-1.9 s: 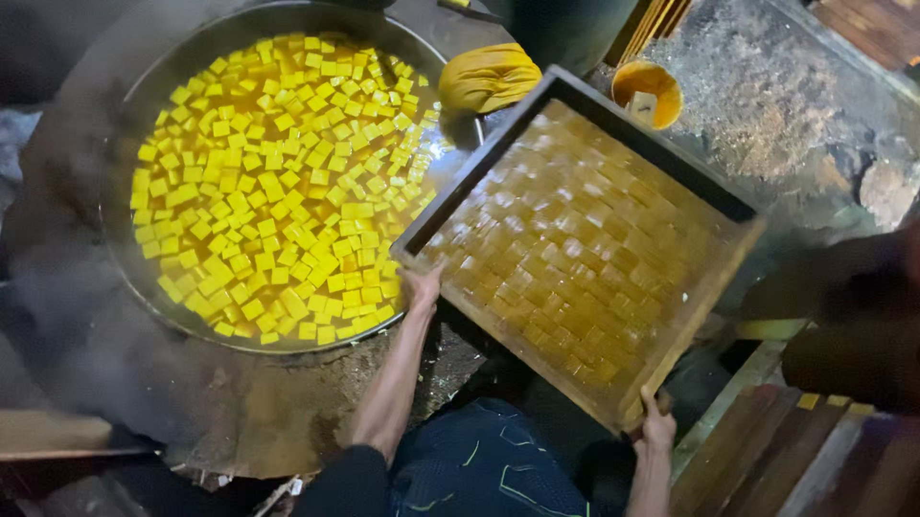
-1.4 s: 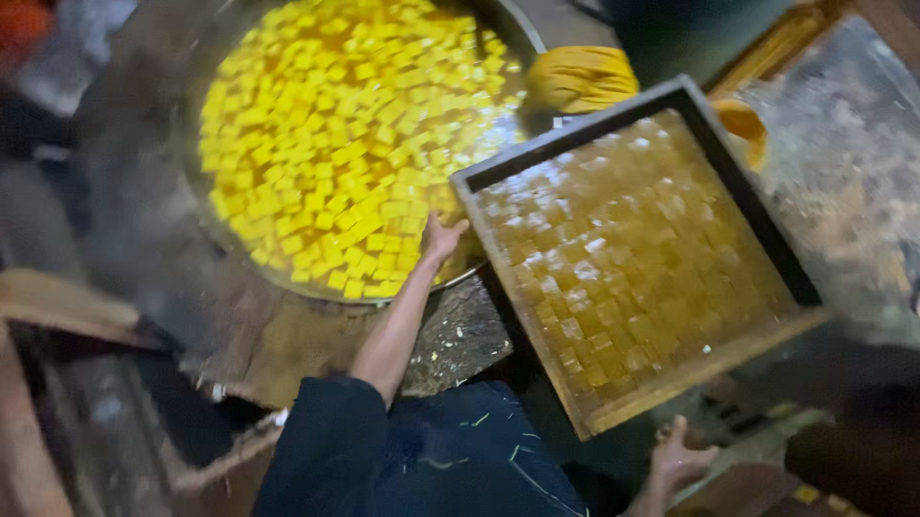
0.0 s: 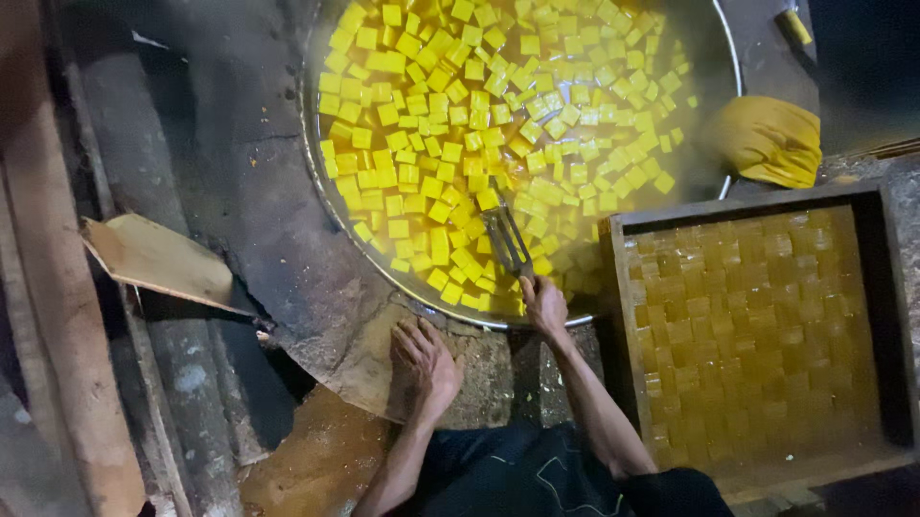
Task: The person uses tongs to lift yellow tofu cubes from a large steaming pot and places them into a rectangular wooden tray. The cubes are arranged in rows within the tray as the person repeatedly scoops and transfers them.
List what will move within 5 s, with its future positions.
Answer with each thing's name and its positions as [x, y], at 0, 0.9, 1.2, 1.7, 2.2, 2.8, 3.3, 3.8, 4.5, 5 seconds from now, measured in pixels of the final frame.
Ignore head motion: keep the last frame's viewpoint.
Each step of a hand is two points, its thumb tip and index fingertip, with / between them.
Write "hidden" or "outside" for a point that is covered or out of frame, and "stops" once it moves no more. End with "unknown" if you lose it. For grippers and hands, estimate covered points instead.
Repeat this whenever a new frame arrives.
long black slotted spatula: [505, 237] [471, 191] [472, 182] [485, 168] [658, 301] [682, 333] [620, 276] [495, 246] [505, 246] [508, 232]
scoopful of yellow tofu cubes: hidden [461, 154] [461, 143] [472, 120] [632, 225] [630, 274] stops
left hand: [465, 357]/[420, 319] [453, 366]/[419, 324] [468, 355]/[419, 324] [457, 357]/[418, 318] [454, 354]/[416, 317] [457, 369]/[417, 334] [454, 366]/[413, 334] [461, 362]/[420, 331] [487, 334]/[473, 307] [506, 335]/[500, 311]
right hand: [522, 277]/[531, 284] [481, 223]/[487, 232] [487, 226]/[492, 230] [495, 217]/[496, 222] [679, 368]/[668, 365] [682, 398]/[693, 393] [627, 374]/[631, 356] [518, 284]/[530, 286] [538, 292]/[547, 297] [531, 269]/[542, 272]

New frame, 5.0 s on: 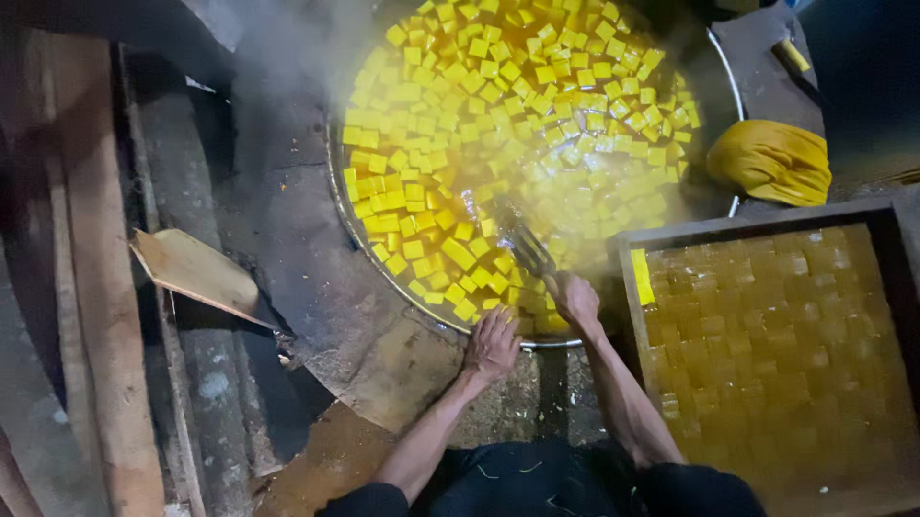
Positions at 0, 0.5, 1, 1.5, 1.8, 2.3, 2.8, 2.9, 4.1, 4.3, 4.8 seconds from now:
square wooden tray with woven bottom: [776, 359] [776, 359] [776, 359] [776, 359] [776, 359] [776, 359] [776, 359] [776, 359] [776, 359] [760, 378] [765, 378]
long black slotted spatula: [523, 241] [503, 224] [536, 224] [524, 189] [523, 210] [518, 248] [497, 192] [510, 203] [699, 410] [830, 483] outside
scoopful of yellow tofu cubes: hidden hidden [525, 194] [509, 158] [512, 178] [505, 226] [488, 171] [501, 179] [674, 389] stops
left hand: [520, 340]/[515, 316] [517, 336]/[509, 318] [521, 337]/[511, 316] [520, 339]/[508, 316] [520, 334]/[509, 313] [520, 339]/[510, 321] [511, 332]/[510, 317] [511, 329]/[504, 308] [638, 376]/[630, 350] [638, 363]/[613, 341] [649, 381]/[608, 342]
right hand: [545, 276]/[556, 281] [511, 250]/[518, 259] [556, 272]/[557, 284] [539, 224]/[546, 234] [545, 268]/[542, 275] [534, 283]/[534, 277] [524, 254]/[524, 254] [543, 270]/[543, 270] [707, 487]/[719, 473] outside outside

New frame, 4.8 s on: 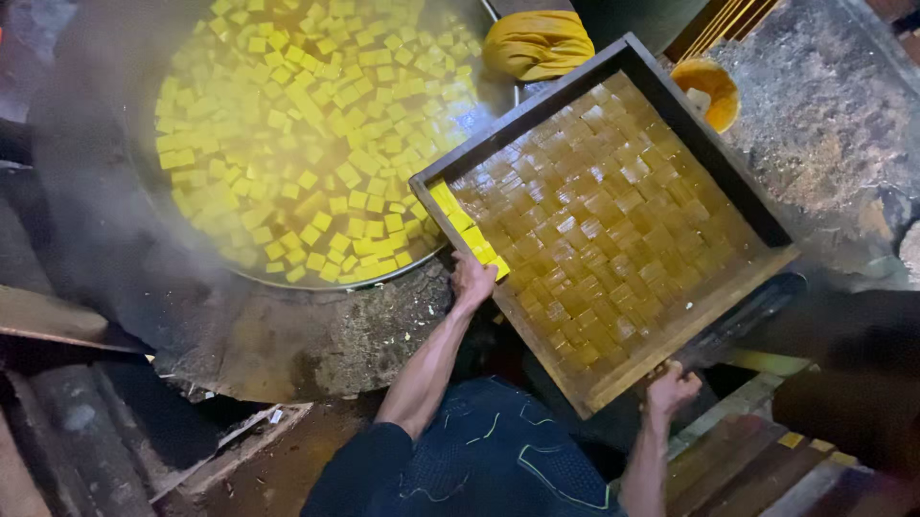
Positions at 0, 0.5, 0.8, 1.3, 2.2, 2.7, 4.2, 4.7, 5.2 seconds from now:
long black slotted spatula: [740, 322] [740, 324] [782, 291] [654, 207] [741, 326] [757, 301] [752, 310] [690, 243] [470, 212]
left hand: [494, 267]/[452, 252] [487, 275]/[450, 263] [479, 272]/[447, 267] [462, 286]/[454, 283] [544, 370]/[530, 352] [557, 364]/[544, 347] [532, 389]/[522, 372] [439, 305]/[429, 289] [432, 236]/[404, 216]
right hand: [678, 355]/[684, 364] [683, 348]/[674, 355] [704, 321]/[718, 322] [622, 291]/[634, 301] [657, 348]/[663, 338] [679, 329]/[676, 325] [681, 333]/[669, 350] [634, 314]/[647, 323] [478, 276]/[479, 287]

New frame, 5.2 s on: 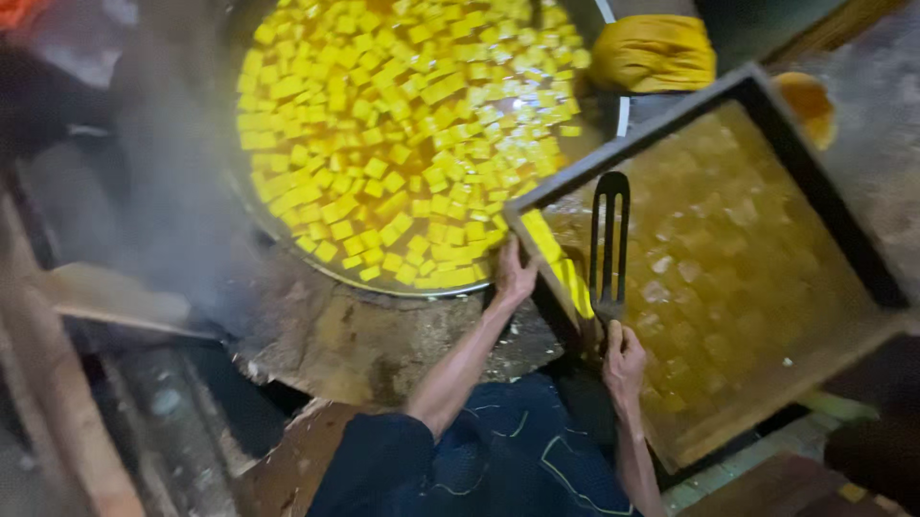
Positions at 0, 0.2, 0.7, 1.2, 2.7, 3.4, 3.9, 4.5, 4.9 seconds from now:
long black slotted spatula: [609, 250] [545, 221] [449, 222] [422, 199] [402, 147] [450, 150] [417, 106] [440, 205] [417, 174]
scoopful of yellow tofu cubes: hidden hidden hidden hidden [402, 119] [449, 125] [420, 89] [446, 207] [415, 167]
left hand: [545, 256]/[515, 228] [508, 253]/[497, 238] [427, 280]/[415, 265] [425, 275]/[411, 261] [421, 275]/[410, 264] [423, 273]/[413, 262] [420, 274]/[408, 265] [421, 278]/[409, 268] [424, 281]/[413, 270]
right hand: [612, 322]/[606, 330] [564, 296]/[559, 305] [481, 260]/[494, 268] [447, 227]/[461, 238] [430, 205]/[432, 224] [460, 183]/[470, 201] [439, 153]/[442, 166] [462, 244]/[475, 248] [440, 214]/[449, 229]

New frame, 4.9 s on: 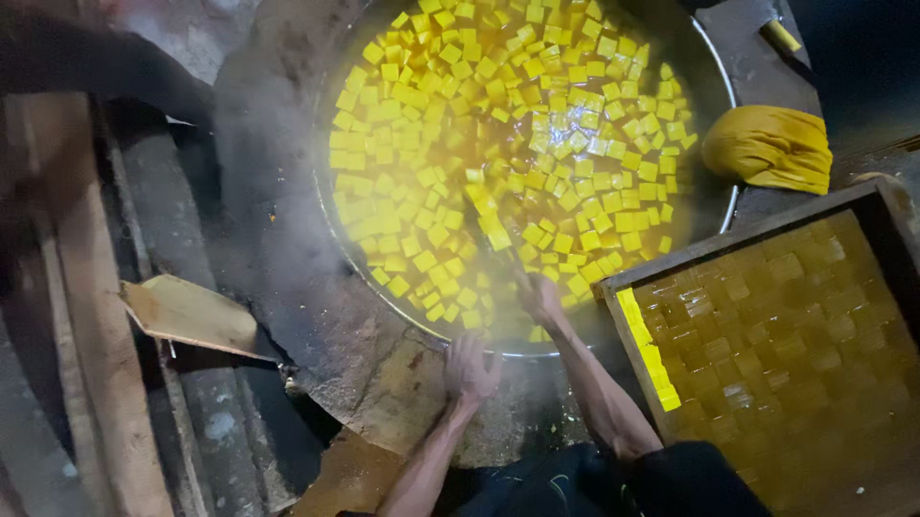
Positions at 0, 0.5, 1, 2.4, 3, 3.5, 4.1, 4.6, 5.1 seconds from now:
long black slotted spatula: [496, 233] [598, 273] [736, 465] [517, 297] [497, 243] [516, 222] [766, 516] outside outside
scoopful of yellow tofu cubes: [489, 218] [575, 249] [710, 429] [671, 425] stops
scoopful of yellow tofu cubes: hidden hidden hidden hidden [484, 197] [511, 177] [772, 477] outside [712, 507]
left hand: [498, 352]/[487, 338] [500, 346]/[494, 334] [672, 393]/[681, 380] [484, 341]/[483, 324] [494, 340]/[487, 320] [489, 336]/[482, 319] [664, 423]/[675, 411] [701, 491]/[720, 483] [700, 489]/[716, 484]
right hand: [516, 277]/[521, 291] [632, 371]/[632, 367] outside [548, 351]/[548, 349] [505, 276]/[509, 288] [544, 293]/[536, 300] outside outside outside

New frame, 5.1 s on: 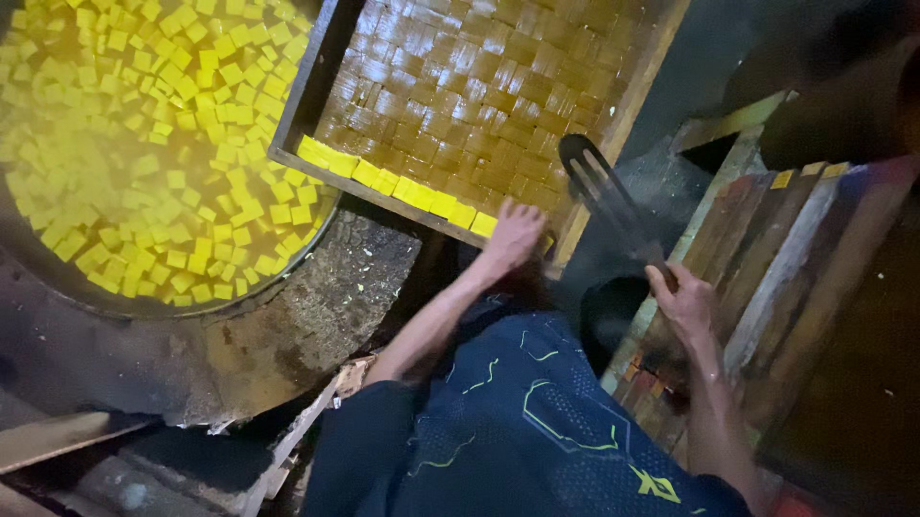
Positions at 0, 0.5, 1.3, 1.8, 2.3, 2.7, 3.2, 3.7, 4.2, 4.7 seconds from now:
long black slotted spatula: [612, 201] [535, 155] [257, 215] [233, 216] [224, 217] [201, 191] [193, 207] [181, 185] [101, 176] [280, 157]
scoopful of yellow tofu cubes: [535, 241] [527, 243] [512, 246] stops
scoopful of yellow tofu cubes: hidden hidden hidden hidden hidden [162, 183] [181, 201] [161, 173] [70, 164] [245, 131]
left hand: [533, 234]/[543, 218] [533, 239]/[529, 233] [269, 289]/[249, 281] [255, 287]/[234, 279] [254, 284]/[233, 277] [248, 285]/[230, 278] [244, 285]/[224, 278] [244, 285]/[227, 278] [256, 281]/[241, 275] [254, 229]/[228, 218]
right hand: [650, 270]/[660, 266] [585, 226]/[593, 221] [291, 230]/[315, 219] [260, 229]/[283, 225] [257, 230]/[277, 238] [224, 201]/[246, 201] [240, 227]/[265, 234] [213, 191]/[241, 197] [161, 198]/[181, 205] [340, 198]/[352, 193]

